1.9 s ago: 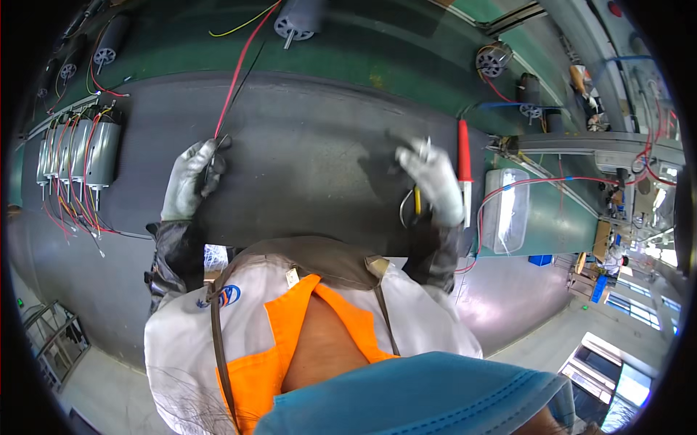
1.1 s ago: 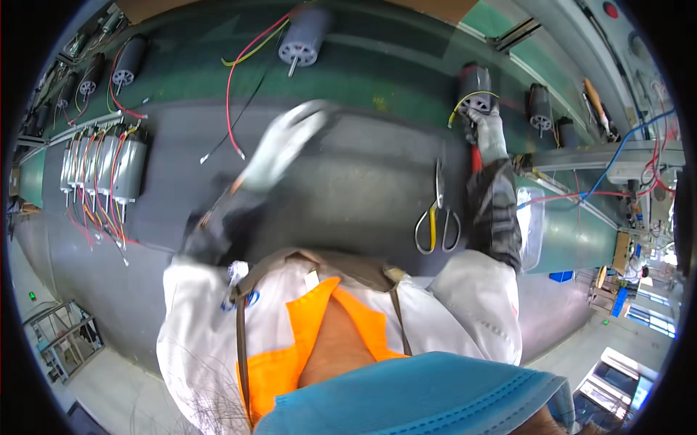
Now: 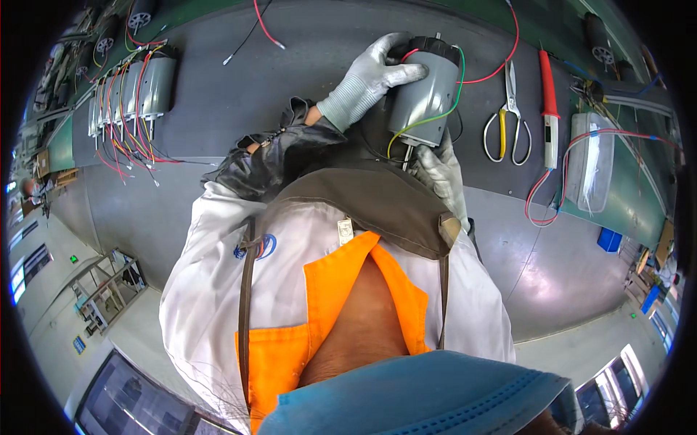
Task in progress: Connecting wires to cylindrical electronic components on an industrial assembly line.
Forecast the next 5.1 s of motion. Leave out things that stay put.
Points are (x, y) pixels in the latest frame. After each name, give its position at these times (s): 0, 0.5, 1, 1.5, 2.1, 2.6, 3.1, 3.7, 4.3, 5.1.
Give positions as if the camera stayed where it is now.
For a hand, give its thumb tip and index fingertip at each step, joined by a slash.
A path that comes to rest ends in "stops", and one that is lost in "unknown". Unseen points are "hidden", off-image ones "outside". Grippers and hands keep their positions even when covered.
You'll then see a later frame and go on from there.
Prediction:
grey cylindrical motor with wires: (425, 92) (449, 92) (407, 99) (397, 106) (397, 83) (403, 83) (373, 106) (372, 103) (338, 116) (349, 110)
white zip tie: hidden hidden hidden hidden hidden hidden hidden hidden (377, 83) (381, 45)
left hand: (428, 71)/(410, 45) (343, 67)/(363, 64) (375, 68)/(382, 70) (408, 59)/(402, 28) (345, 48)/(362, 48) (394, 49)/(381, 47) (354, 65)/(355, 56) (356, 88)/(348, 62) (340, 65)/(327, 92) (368, 54)/(365, 60)
right hand: (423, 145)/(432, 117) (461, 138)/(453, 132) (530, 149)/(535, 117) (436, 101)/(453, 67) (338, 124)/(323, 96) (372, 147)/(348, 114) (585, 135)/(585, 137) (596, 138)/(599, 135) (400, 85)/(400, 68) (406, 48)/(397, 36)

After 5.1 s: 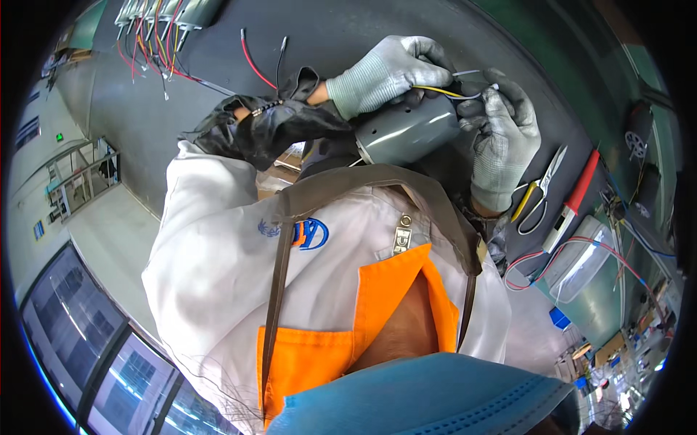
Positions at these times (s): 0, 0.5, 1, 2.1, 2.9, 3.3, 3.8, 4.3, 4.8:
grey cylindrical motor with wires: (412, 128) (420, 137) (432, 149) (406, 162) (418, 145) (418, 145) (418, 145) (500, 11) outside
scissors with yellow handle: (540, 187) (540, 187) (540, 187) (540, 187) (503, 219) (491, 174) (528, 180) (525, 188) (525, 188)
blue test lead with clip: (645, 253) (645, 253) (645, 253) (645, 253) (645, 253) (645, 253) (645, 253) (645, 253) (663, 189)
white zip tie: (470, 73) (486, 100) (487, 120) hidden (496, 110) (497, 100) hidden hidden hidden
left hand: (453, 75)/(444, 75) (480, 98)/(473, 88) (468, 106)/(483, 90) (450, 143)/(464, 138) (516, 84)/(511, 110) (504, 59)/(509, 85) (359, 101)/(404, 56) outside (431, 86)/(440, 99)
right hand: (493, 92)/(491, 73) (496, 106)/(496, 80) (506, 135)/(503, 128) (533, 104)/(527, 97) (488, 247)/(519, 230) (474, 192)/(493, 161) (495, 187)/(514, 168) (524, 61)/(526, 42) (586, 162)/(580, 154)

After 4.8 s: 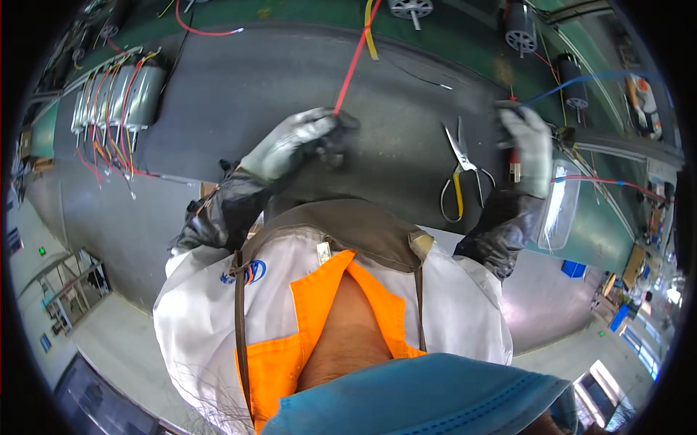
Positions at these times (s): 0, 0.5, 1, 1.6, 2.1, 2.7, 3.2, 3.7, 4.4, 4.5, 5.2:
grey cylindrical motor with wires: (519, 27) (519, 27) (519, 27) (519, 27) (519, 27) (519, 27) (519, 27) (465, 11) (405, 136) (396, 123) (385, 128)
grey cylindrical motor with wires: (572, 79) (572, 79) (572, 79) (572, 79) (572, 79) (572, 79) (572, 79) (572, 79) (572, 79) (572, 79) (531, 18)
red and white test probe: (514, 165) (514, 165) (514, 165) (489, 104) (441, 50) (528, 148) stops
blue test lead with clip: (577, 79) (508, 265) (502, 261) (512, 193) (532, 191) (572, 191) (611, 152) stops
left hand: (334, 119)/(350, 126) (399, 79)/(416, 86) (414, 92)/(436, 106) (363, 85)/(384, 87) (367, 85)/(390, 88) (376, 75)/(386, 94) (367, 50)/(373, 21) (359, 39)/(360, 26) (381, 83)/(422, 77) (373, 68)/(409, 65) (313, 120)/(318, 102)
right hand: (506, 111)/(500, 107) (435, 141)/(449, 105) (433, 134)/(453, 99) (499, 141)/(510, 125) (470, 81)/(470, 63) (414, 174)/(406, 134) (495, 70)/(515, 54) (453, 34)/(482, 22) (379, 204)/(422, 161) (385, 199)/(398, 145) (522, 15)/(531, 12)

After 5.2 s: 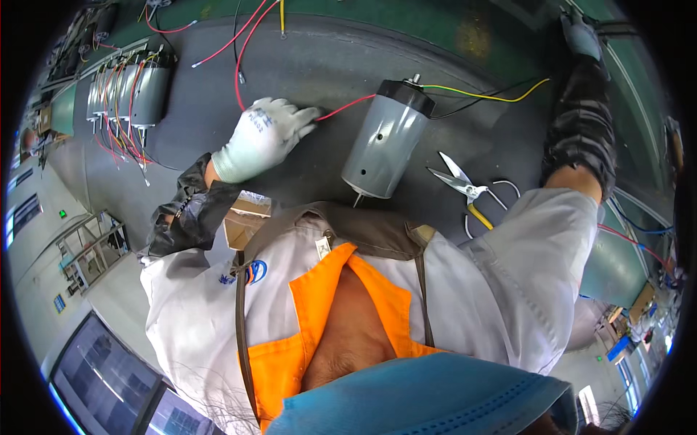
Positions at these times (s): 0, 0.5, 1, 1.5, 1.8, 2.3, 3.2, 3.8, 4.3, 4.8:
grey cylindrical motor with wires: (387, 139) (375, 137) (354, 109) (354, 141) (359, 156) (357, 156) (353, 164) (352, 175) (364, 180) (379, 194)
grey cylindrical motor with wires: (573, 17) (514, 29) stops
white zip tie: hidden hidden hidden hidden hidden hidden (389, 198) (364, 143) (405, 122) (427, 140)
left hand: (309, 129)/(315, 109) (351, 96)/(348, 113) (352, 67)/(341, 67) (362, 96)/(360, 91) (373, 114)/(369, 105) (370, 116)/(364, 105) (352, 127)/(331, 130) (353, 119)/(357, 131) (390, 128)/(389, 121) (415, 147)/(420, 126)
right hand: (562, 12)/(573, 10) (405, 183)/(416, 182) (334, 219)/(319, 187) (544, 229)/(550, 226) (574, 186)/(578, 184) (580, 180)/(586, 179) (421, 195)/(414, 175) (387, 156)/(385, 138) (423, 125)/(428, 96) (443, 143)/(444, 131)

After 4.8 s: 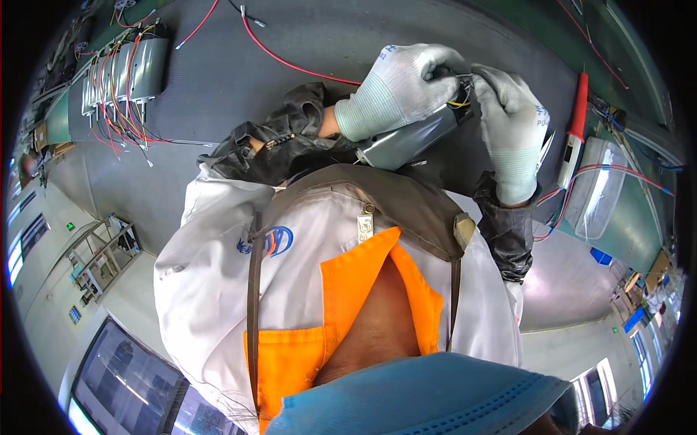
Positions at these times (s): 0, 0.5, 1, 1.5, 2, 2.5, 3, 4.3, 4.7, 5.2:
grey cylindrical motor with wires: (414, 137) (420, 138) (396, 140) (405, 137) (406, 135) (406, 135) (436, 13) hidden hidden hidden
scissors with yellow handle: (544, 152) (544, 152) (544, 152) (529, 175) (511, 158) (519, 139) (514, 156) stops
red and white test probe: (575, 130) (575, 130) (575, 130) (575, 130) (575, 130) (575, 130) (575, 130) (575, 130) (575, 130) (572, 115)
blue test lead with clip: (647, 146) (647, 146) (647, 146) (647, 146) (647, 146) (647, 146) (647, 146) (560, 265) (542, 271) (544, 141)
white zip tie: (465, 76) (471, 69) (468, 106) (502, 76) (471, 72) hidden hidden hidden hidden hidden
left hand: (455, 82)/(457, 63) (450, 95)/(449, 78) (425, 110)/(438, 102) (475, 108)/(480, 87) (478, 26)/(481, 62) (411, 46)/(418, 76) (415, 11)/outside (427, 20)/(444, 31) (442, 33)/(453, 46) (380, 28)/(398, 32)
right hand: (482, 79)/(480, 70) (487, 53)/(483, 54) (508, 76)/(496, 72) (502, 200)/(532, 180) (491, 181)/(502, 150) (508, 151)/(528, 128) (446, 29)/(452, 21) (464, 90)/(485, 42) (453, 85)/(484, 45) (559, 149)/(577, 139)

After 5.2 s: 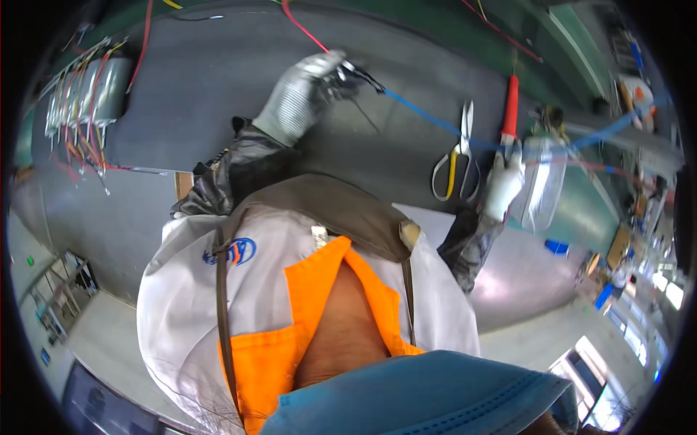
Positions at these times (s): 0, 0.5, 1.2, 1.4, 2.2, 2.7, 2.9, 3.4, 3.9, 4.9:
grey cylindrical motor with wires: outside outside outside outside outside outside outside (313, 111) (300, 91) (315, 133)
red and white test probe: (510, 122) (406, 22) (517, 136) stops
blue test lead with clip: (479, 144) (517, 176) (594, 171) (643, 251) (562, 147) stops
left hand: (332, 55)/(348, 59) (339, 59)/(360, 67) (344, 54)/(352, 70) (237, 37)/(226, 44) (362, 44)/(366, 25) (362, 32)/(369, 21) (340, 16)/outside (311, 71)/(310, 47) (285, 47)/(263, 87) (319, 110)/(313, 85)
right hand: (499, 154)/(516, 142) (436, 52)/(436, 37) (395, 150)/(399, 106) (441, 119)/(442, 96) outside outside (380, 12)/outside (379, 99)/(387, 71) (245, 209)/(237, 189) (566, 184)/(566, 176)

